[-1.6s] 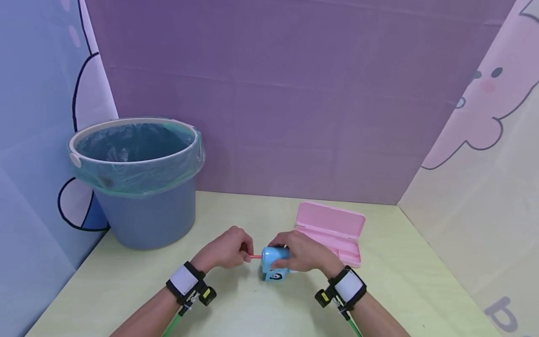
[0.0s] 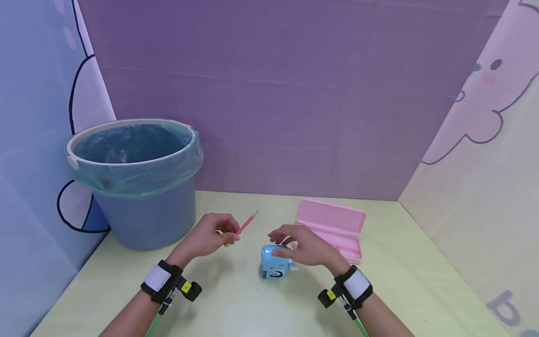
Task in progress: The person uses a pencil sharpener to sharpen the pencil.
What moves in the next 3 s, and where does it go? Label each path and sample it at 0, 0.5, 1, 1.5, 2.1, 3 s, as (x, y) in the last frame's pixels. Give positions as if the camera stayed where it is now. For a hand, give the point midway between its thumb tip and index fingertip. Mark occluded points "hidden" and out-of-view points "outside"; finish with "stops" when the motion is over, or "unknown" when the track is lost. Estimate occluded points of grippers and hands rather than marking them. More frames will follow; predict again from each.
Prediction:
red pencil: (243, 227) (273, 199) (283, 200) (322, 193) (327, 234) (324, 235)
left hand: (239, 233) (270, 206) (279, 205) (251, 202) (242, 220) (248, 224)
right hand: (268, 241) (279, 202) (281, 199) (314, 194) (322, 232) (308, 221)

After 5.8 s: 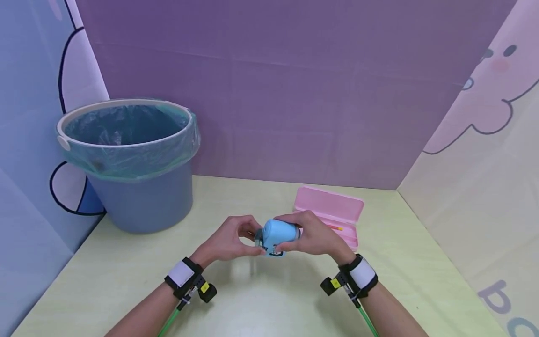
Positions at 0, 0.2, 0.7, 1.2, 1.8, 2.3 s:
blue pencil sharpener: (280, 236) (279, 236) (279, 234) (287, 233) (290, 236) (292, 237)
clear plastic shavings drawer: (259, 240) (259, 238) (258, 236) (255, 235) (230, 190) (186, 138)
left hand: (262, 239) (261, 238) (260, 236) (249, 231) (222, 191) (183, 141)
right hand: (270, 234) (270, 233) (270, 232) (279, 230) (282, 232) (283, 232)

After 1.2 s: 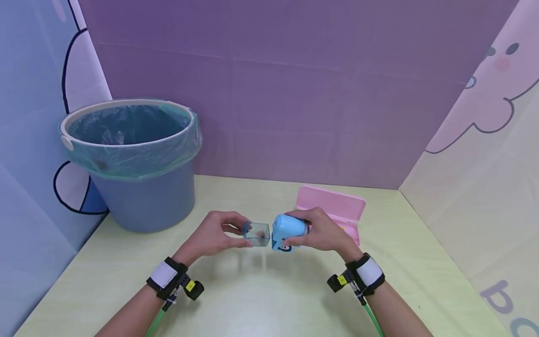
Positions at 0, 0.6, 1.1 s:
clear plastic shavings drawer: (256, 234) (231, 189) (187, 138)
left hand: (250, 230) (224, 190) (184, 141)

